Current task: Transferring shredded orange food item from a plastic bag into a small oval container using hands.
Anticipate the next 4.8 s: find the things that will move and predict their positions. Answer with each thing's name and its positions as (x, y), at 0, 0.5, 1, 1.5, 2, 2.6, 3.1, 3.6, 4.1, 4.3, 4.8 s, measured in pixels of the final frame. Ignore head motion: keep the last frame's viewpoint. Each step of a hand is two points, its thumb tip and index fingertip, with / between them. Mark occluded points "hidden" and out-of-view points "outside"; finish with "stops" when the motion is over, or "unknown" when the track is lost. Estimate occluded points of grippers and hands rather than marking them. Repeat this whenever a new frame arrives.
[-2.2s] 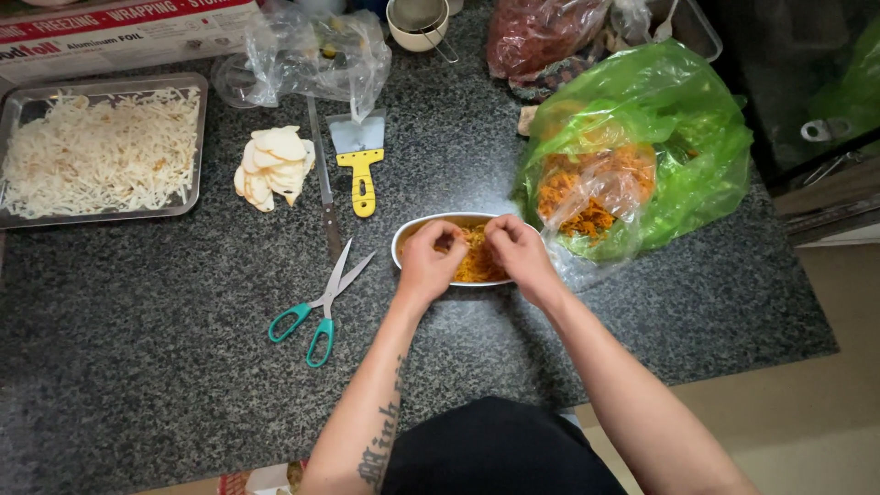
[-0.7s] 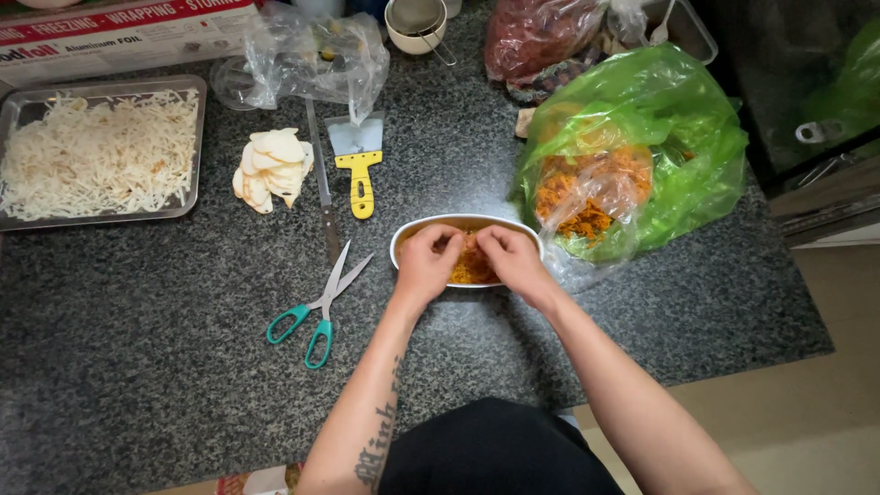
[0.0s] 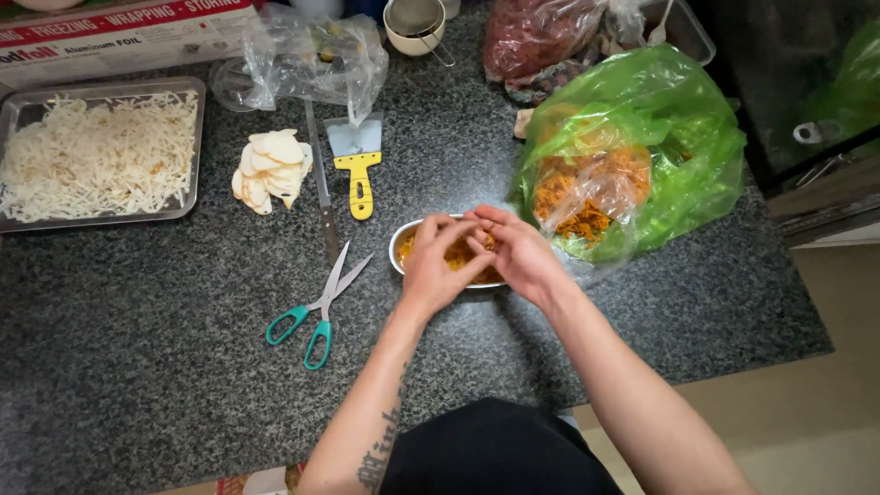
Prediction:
clump of shredded orange food: (487, 241) (471, 239) (468, 240) (471, 239) (468, 238) (466, 240) (466, 241) (469, 241) (478, 241) (483, 242) (474, 238)
left hand: (492, 260)/(477, 227) (462, 237)/(467, 233) (455, 242)/(459, 228) (467, 244)/(469, 236) (462, 241)/(469, 233) (462, 244)/(463, 237) (460, 247)/(462, 242) (468, 249)/(466, 243) (458, 244)/(457, 238) (465, 248)/(464, 238) (467, 244)/(467, 237)
right hand: (493, 227)/(480, 209) (490, 234)/(476, 230) (477, 238)/(475, 238) (474, 239)/(473, 239) (469, 241)/(468, 240) (468, 250)/(468, 246) (469, 250)/(471, 241) (472, 242)/(471, 249) (492, 243)/(480, 221) (497, 244)/(478, 221) (488, 237)/(478, 224)

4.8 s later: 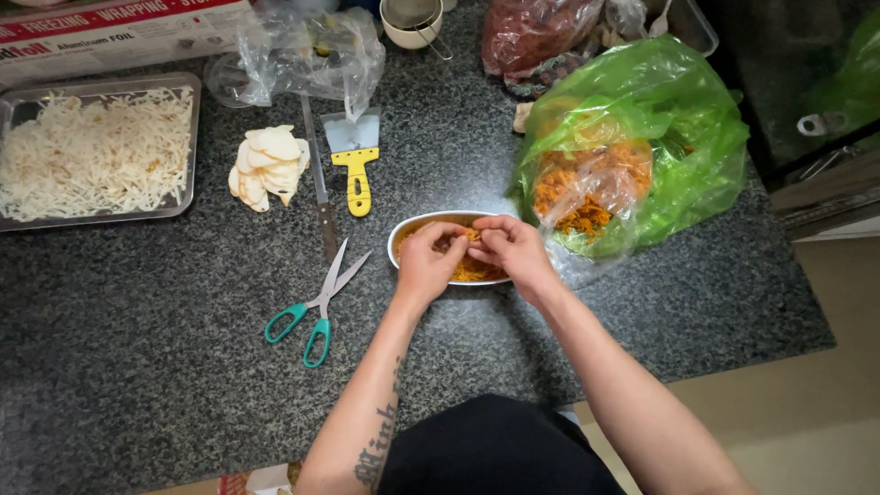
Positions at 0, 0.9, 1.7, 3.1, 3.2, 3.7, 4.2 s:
right hand: (487, 235)/(478, 223) (480, 238)/(475, 225) (475, 240)/(473, 229) (476, 238)/(474, 238) (473, 238)/(472, 237) (474, 251)/(470, 241) (471, 250)/(465, 250)

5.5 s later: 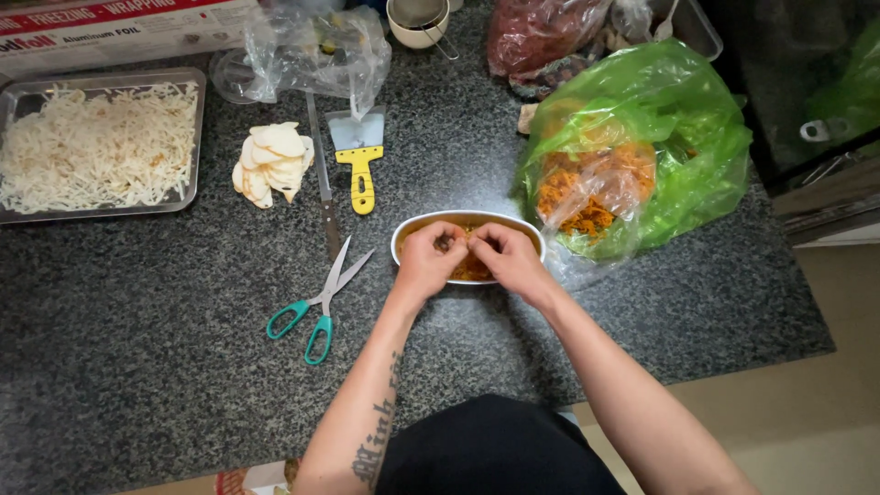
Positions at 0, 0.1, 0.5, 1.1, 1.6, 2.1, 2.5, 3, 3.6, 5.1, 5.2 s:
right hand: (472, 246)/(468, 246) (472, 250)/(469, 247) (480, 243)/(472, 243) (492, 232)/(480, 221) (479, 245)/(472, 230) (479, 235)/(474, 228) (498, 225)/(493, 224) (471, 239)/(472, 233) (471, 241)/(471, 239) (475, 240)/(472, 239) (477, 236)/(472, 238)

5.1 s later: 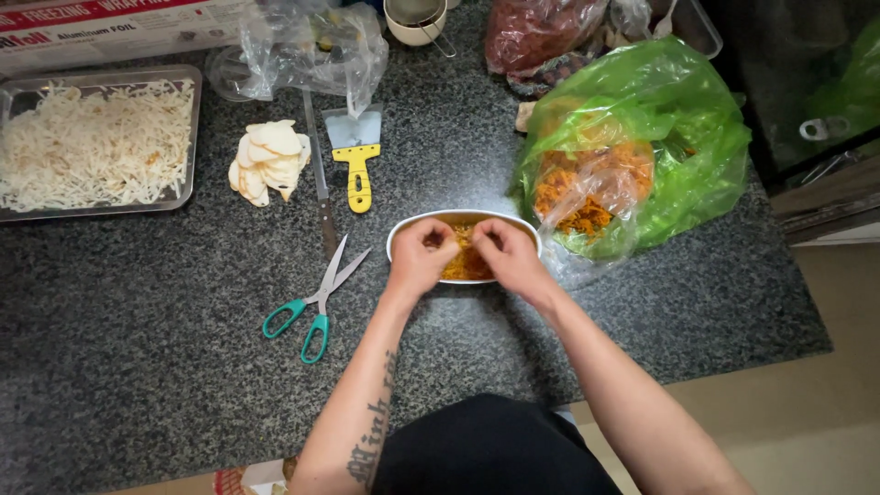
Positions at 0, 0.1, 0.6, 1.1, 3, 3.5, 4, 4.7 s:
clump of shredded orange food: (466, 238) (466, 235) (466, 237) (480, 235) hidden hidden hidden (515, 261)
left hand: (454, 244)/(453, 239) (451, 241)/(454, 238) (463, 243)/(463, 238) (441, 238)/(439, 244) outside outside outside (474, 284)/(465, 295)

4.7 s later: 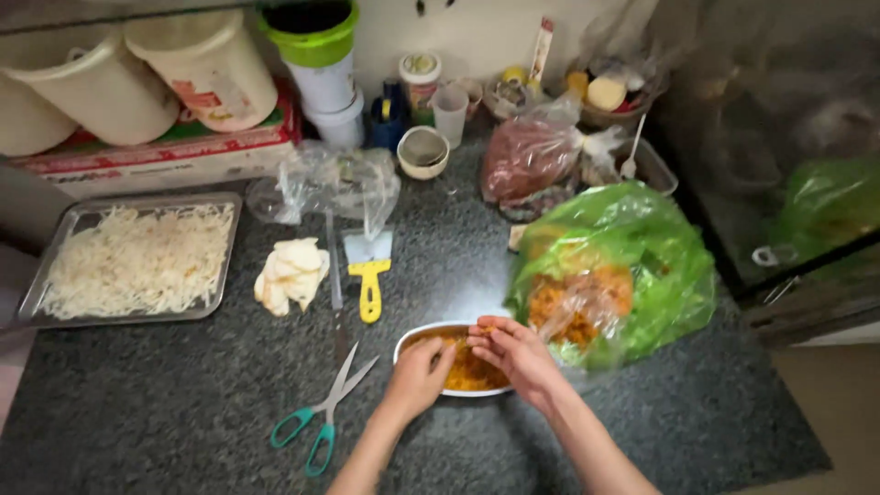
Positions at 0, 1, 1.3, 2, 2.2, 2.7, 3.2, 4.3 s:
clump of shredded orange food: (488, 333) (480, 287) (474, 288) stops
left hand: (450, 353)/(442, 364) (458, 286)/(460, 284) (476, 298)/(471, 284) (465, 287)/(465, 286) (466, 292)/(468, 287) (461, 299)/(459, 296) (471, 298)/(467, 294) (469, 301)/(463, 295)
right hand: (494, 332)/(481, 321) (493, 276)/(490, 276) (483, 286)/(480, 282) (474, 294)/(472, 292) stops

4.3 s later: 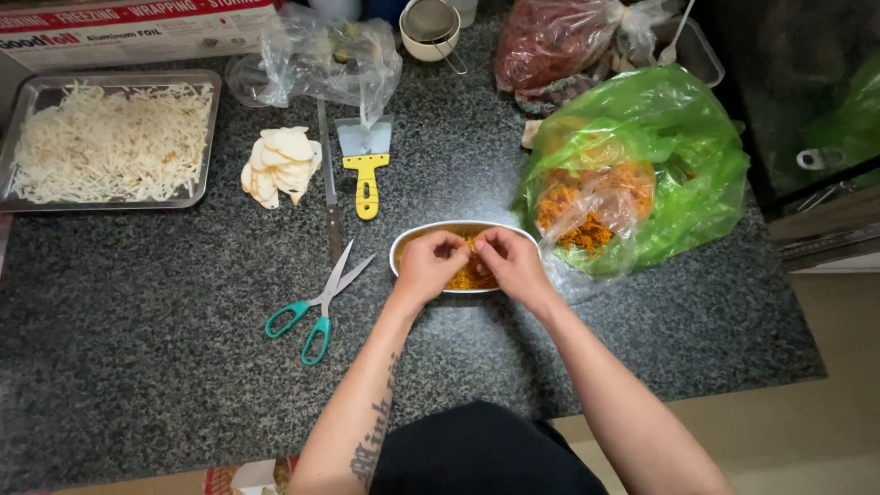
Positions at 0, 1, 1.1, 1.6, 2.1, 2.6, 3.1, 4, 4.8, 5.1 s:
left hand: (469, 255)/(463, 249) (463, 251)/(462, 247) (466, 255)/(463, 250) (456, 252)/(456, 245) (448, 261)/(449, 254) (444, 262)/(445, 261) (468, 299)/(471, 285) (459, 278)/(464, 262) stops
right hand: (479, 248)/(476, 247) (473, 249)/(471, 247) (474, 251)/(473, 250) (478, 254)/(476, 251) (476, 257)/(475, 247) (474, 257)/(463, 250) (600, 250)/(606, 225) (577, 262)/(588, 246) (611, 250)/(606, 242) (605, 233)/(591, 229)

